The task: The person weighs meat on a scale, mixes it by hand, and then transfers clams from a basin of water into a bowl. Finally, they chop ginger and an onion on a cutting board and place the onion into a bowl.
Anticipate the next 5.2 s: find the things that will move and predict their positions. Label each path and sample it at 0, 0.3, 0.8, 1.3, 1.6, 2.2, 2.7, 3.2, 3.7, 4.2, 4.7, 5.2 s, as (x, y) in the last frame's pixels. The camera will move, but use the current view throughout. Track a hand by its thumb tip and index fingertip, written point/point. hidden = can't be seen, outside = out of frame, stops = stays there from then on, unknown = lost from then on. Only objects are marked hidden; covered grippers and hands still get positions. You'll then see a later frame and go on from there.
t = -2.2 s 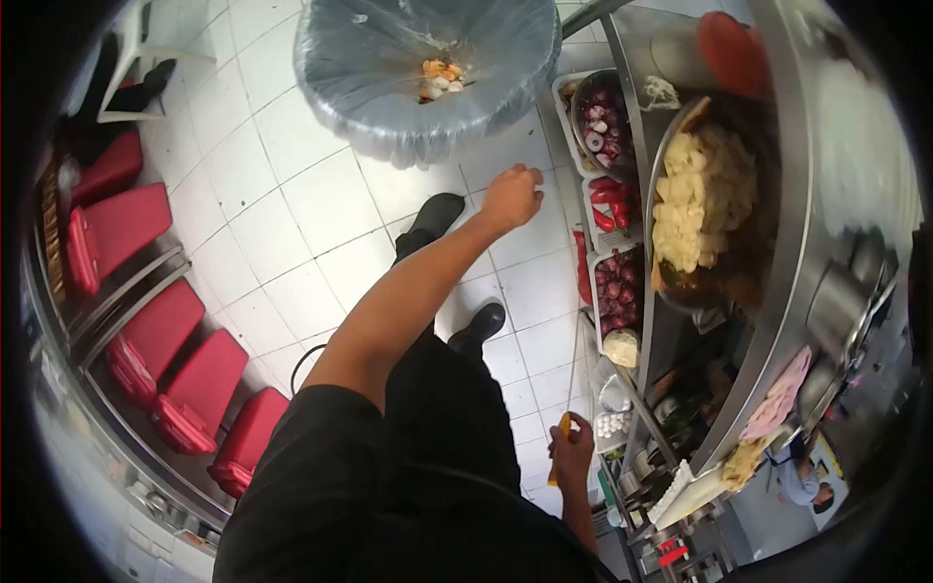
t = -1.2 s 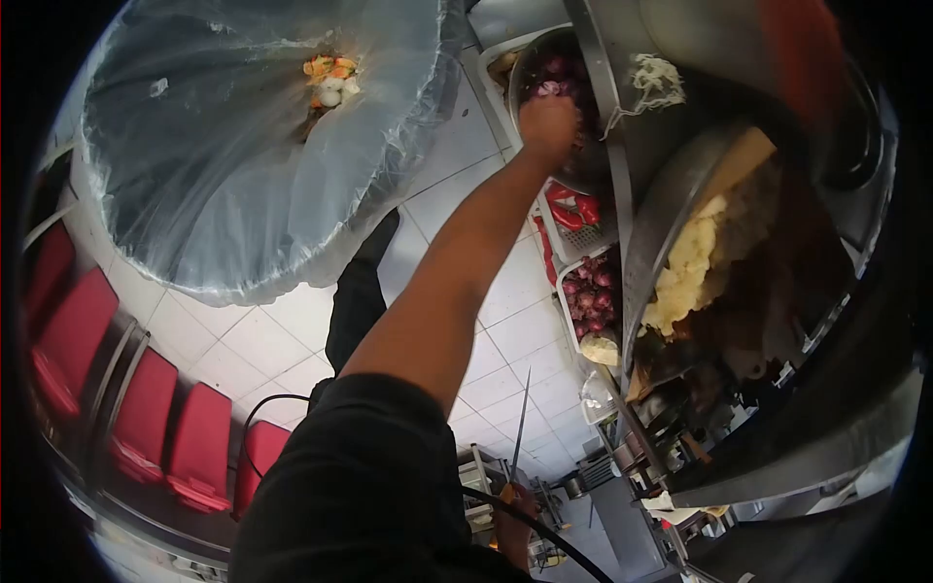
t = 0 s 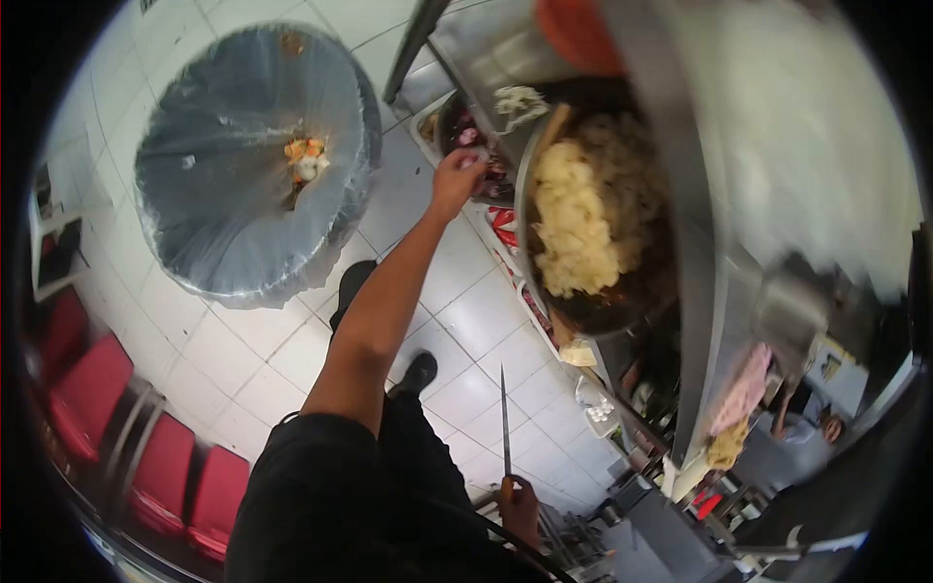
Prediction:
chef's knife with yellow handle: (507, 455) (534, 487) (625, 562) (659, 543) (663, 535) (674, 535) (673, 532) (679, 525) (685, 507) (674, 522) (681, 521) (689, 506)
peeled red onion piece: (471, 159) (448, 346) (695, 526) (704, 479) stops
left hand: (484, 165)/(480, 157) (455, 354)/(459, 342) (687, 532)/(699, 522) (693, 486)/(707, 479) (696, 488)/(704, 485) stops
right hand: (495, 495)/(507, 482) (526, 523)/(534, 507) (603, 580)/(606, 572) (644, 557)/(645, 551) (649, 551)/(650, 542) (659, 552)/(660, 547) (656, 557)/(657, 550) (661, 549)/(661, 546) (663, 531)/(665, 526) (656, 547)/(657, 542) (662, 546)/(661, 544) (670, 526)/(670, 523)

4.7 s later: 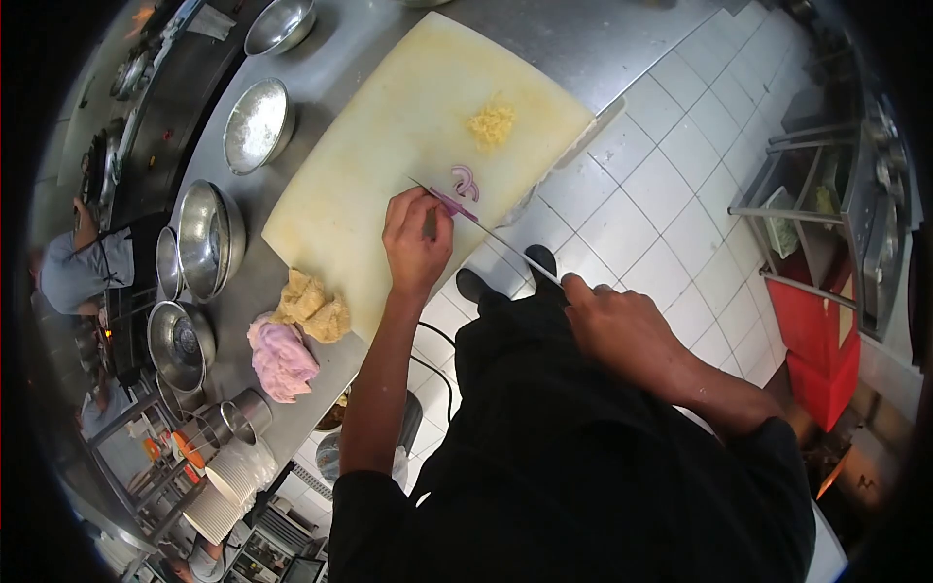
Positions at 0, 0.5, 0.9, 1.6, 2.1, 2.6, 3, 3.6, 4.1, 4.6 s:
chef's knife with yellow handle: (520, 254) (495, 221) (510, 251) (503, 246) (491, 236) (492, 237) (499, 219) (500, 235) (499, 245) (494, 253)
peeled red onion piece: (448, 201) (448, 192) (448, 200) (449, 197) (446, 193) (447, 193) (447, 181) stops
right hand: (583, 313)/(587, 301) (543, 271)/(549, 257) (569, 307)/(571, 296) (562, 303)/(563, 290) (547, 293)/(553, 276) (548, 288)/(543, 270) (541, 270)/(544, 244) (546, 288)/(551, 264) (541, 293)/(550, 275) (529, 297)/(541, 279)

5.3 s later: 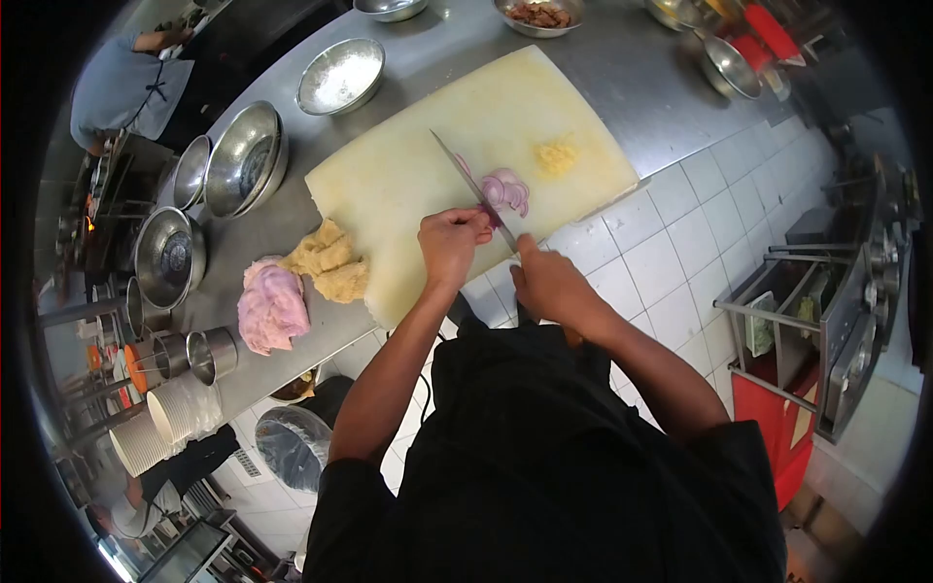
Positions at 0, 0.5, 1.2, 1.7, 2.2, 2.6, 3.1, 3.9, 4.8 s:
chef's knife with yellow handle: (501, 229) (506, 231) (499, 190) (543, 233) (583, 202) (574, 213) (574, 209) (569, 198) (579, 189)
peeled red onion piece: (503, 195) (503, 196) (503, 195) (516, 191) (518, 193) (550, 198) (538, 195) (528, 202) (517, 199)
left hand: (482, 213)/(483, 213) (482, 213)/(483, 214) (483, 215)/(482, 214) (474, 215)/(490, 198) (502, 213)/(515, 201) (543, 215)/(573, 186) (523, 215)/(547, 198) (512, 212)/(531, 198) (496, 211)/(512, 197)
right hand: (521, 272)/(529, 258) (523, 271)/(535, 259) (532, 254)/(536, 232) (584, 278)/(579, 253) (622, 251)/(617, 226) (615, 257)/(611, 235) (614, 248)/(608, 228) (607, 236)/(600, 212) (610, 234)/(612, 210)

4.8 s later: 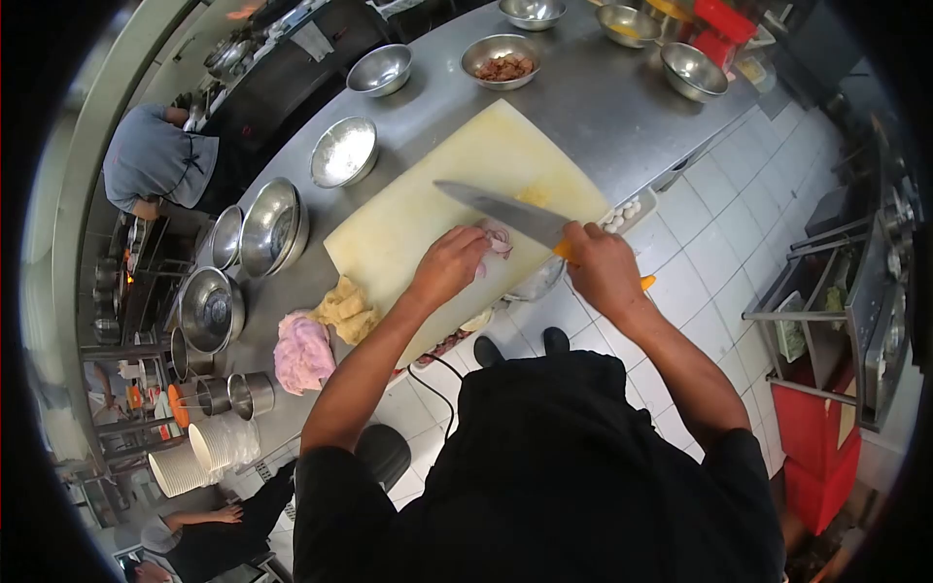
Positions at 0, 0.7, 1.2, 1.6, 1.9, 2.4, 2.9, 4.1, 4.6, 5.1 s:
chef's knife with yellow handle: (542, 226) (591, 237) (566, 278) (564, 293) (554, 291) (548, 289) (543, 294) (502, 267) (490, 260) (476, 251)
peeled red onion piece: (493, 243) (493, 254) (478, 257) (482, 246) (482, 251) (483, 251) (482, 250) (474, 253) (466, 261) (475, 255)
left hand: (477, 257)/(488, 243) (503, 265)/(498, 242) (491, 265)/(471, 242) (481, 250)/(479, 248) (479, 252)/(478, 249) (475, 252)/(474, 249) (472, 255)/(470, 251) (469, 259)/(468, 255) (470, 276)/(455, 256) (471, 259)/(464, 248)
right hand: (578, 261)/(575, 239) (628, 308)/(633, 281) (598, 323)/(598, 296) (596, 336)/(588, 297) (592, 333)/(569, 287) (586, 337)/(565, 289) (581, 339)/(560, 292) (525, 300)/(508, 253) (512, 289)/(494, 239) (498, 277)/(482, 227)

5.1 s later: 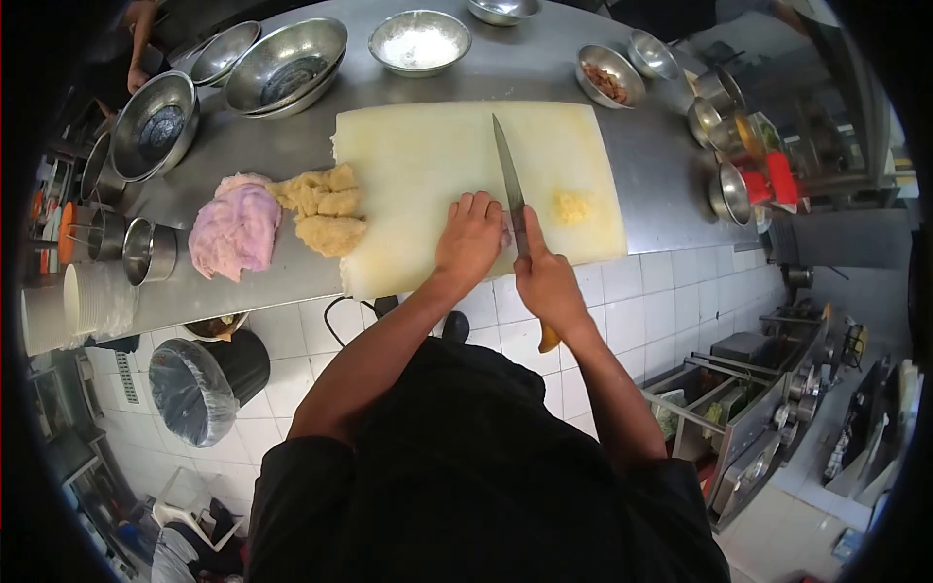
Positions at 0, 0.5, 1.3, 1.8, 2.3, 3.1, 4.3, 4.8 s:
chef's knife with yellow handle: (519, 226) (509, 232) (506, 226) (499, 216) (498, 218) (495, 239) (474, 232) (481, 233)
left hand: (497, 227)/(497, 213) (493, 225)/(492, 215) (489, 219)/(489, 216) (478, 225)/(482, 217) (473, 233)/(476, 224) (469, 236)/(472, 229) (456, 247)/(460, 240) (453, 247)/(460, 238)
right hand: (527, 263)/(539, 208) (505, 262)/(523, 210) (507, 259)/(519, 203) (499, 243)/(513, 190) (500, 245)/(509, 192) (497, 262)/(504, 205) (476, 264)/(488, 209) (484, 257)/(492, 201)

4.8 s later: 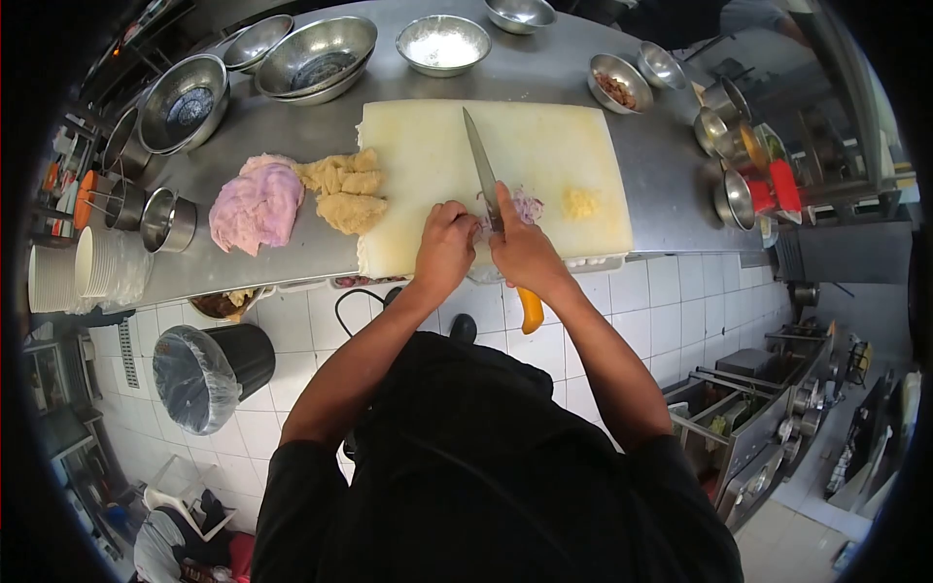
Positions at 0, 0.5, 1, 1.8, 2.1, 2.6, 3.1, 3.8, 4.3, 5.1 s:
chef's knife with yellow handle: (496, 217) (487, 217) (488, 226) (502, 224) (541, 216) (565, 203) (577, 253) (657, 241) (636, 271) (608, 166)
peeled red onion piece: (515, 210) (517, 212) (515, 214) (516, 214) (516, 221) (536, 214) (541, 213) (551, 208) (532, 215) (532, 215)
left hand: (469, 230)/(475, 222) (467, 229)/(474, 218) (467, 249)/(469, 248) (480, 231)/(482, 225) (511, 211)/(509, 204) (522, 225)/(551, 198) (513, 236)/(574, 222) (562, 232)/(592, 210) (516, 245)/(551, 203) (542, 246)/(538, 237)
right hand: (498, 239)/(507, 188) (489, 241)/(498, 190) (495, 254)/(496, 198) (511, 245)/(508, 192) (546, 232)/(547, 195) (577, 252)/(592, 222) (603, 287)/(609, 260) (670, 281)/(663, 258) (655, 317)/(645, 288) (752, 210)/(759, 216)

